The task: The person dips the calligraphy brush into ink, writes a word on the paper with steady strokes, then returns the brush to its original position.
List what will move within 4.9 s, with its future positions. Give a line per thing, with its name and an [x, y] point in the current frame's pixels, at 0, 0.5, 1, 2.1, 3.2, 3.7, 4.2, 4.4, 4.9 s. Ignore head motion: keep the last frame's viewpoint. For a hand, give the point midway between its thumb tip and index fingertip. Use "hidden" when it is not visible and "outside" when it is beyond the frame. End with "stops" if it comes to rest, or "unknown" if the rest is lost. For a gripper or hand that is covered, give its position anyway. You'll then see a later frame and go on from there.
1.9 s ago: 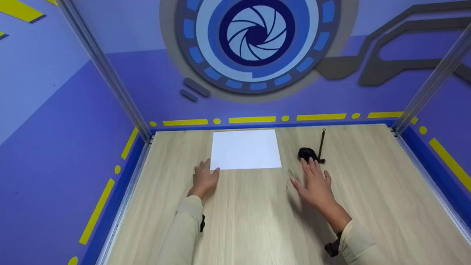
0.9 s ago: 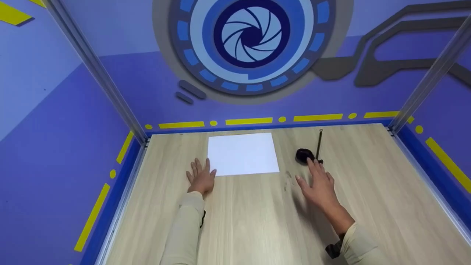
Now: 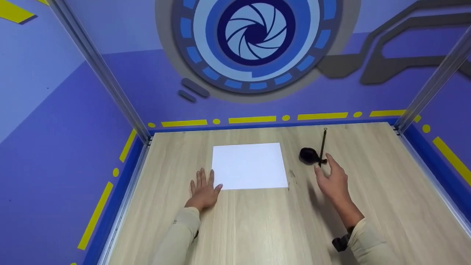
right hand: [324, 162] [332, 161] [331, 158] [323, 151] stops

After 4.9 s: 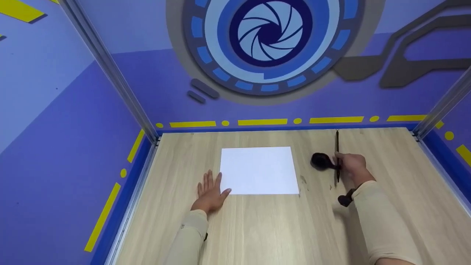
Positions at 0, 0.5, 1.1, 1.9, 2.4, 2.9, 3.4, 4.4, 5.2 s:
dark calligraphy brush: [337, 158] [348, 151] [353, 151] [362, 150] [369, 150] [368, 155] [363, 157] [356, 158] [356, 154]
right hand: [337, 158] [346, 152] [352, 154] [356, 155] [359, 156] [358, 159] [354, 160] [348, 162] [348, 156]

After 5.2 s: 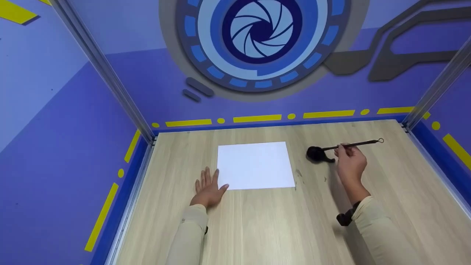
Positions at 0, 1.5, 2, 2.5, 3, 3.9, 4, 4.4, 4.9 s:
dark calligraphy brush: [348, 146] [346, 150] [348, 151] [349, 152] [336, 150] [350, 150] [351, 153] [346, 151] [325, 158]
right hand: [341, 148] [336, 154] [339, 154] [341, 154] [331, 152] [340, 152] [341, 153] [338, 153] [322, 159]

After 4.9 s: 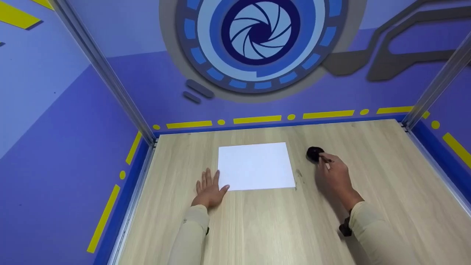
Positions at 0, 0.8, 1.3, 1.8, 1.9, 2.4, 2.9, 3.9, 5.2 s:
dark calligraphy brush: [325, 158] [343, 147] [354, 146] [359, 147] [361, 146] [358, 148] [358, 147] [366, 150] [367, 149]
right hand: [322, 159] [336, 150] [347, 149] [353, 149] [354, 149] [352, 150] [351, 150] [358, 151] [359, 151]

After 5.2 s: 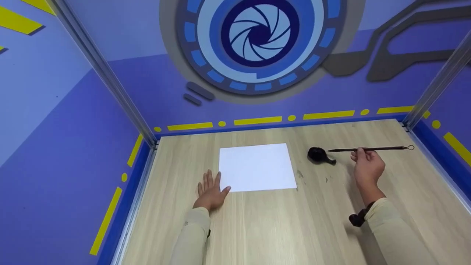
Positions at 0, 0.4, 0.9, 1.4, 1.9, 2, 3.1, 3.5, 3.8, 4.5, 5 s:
dark calligraphy brush: [368, 149] [363, 149] [365, 149] [359, 147] [344, 146] [341, 145] [268, 150] [255, 152] [251, 153] stops
right hand: [360, 151] [355, 151] [357, 151] [350, 149] [337, 147] [333, 147] [264, 152] [252, 154] [247, 156] stops

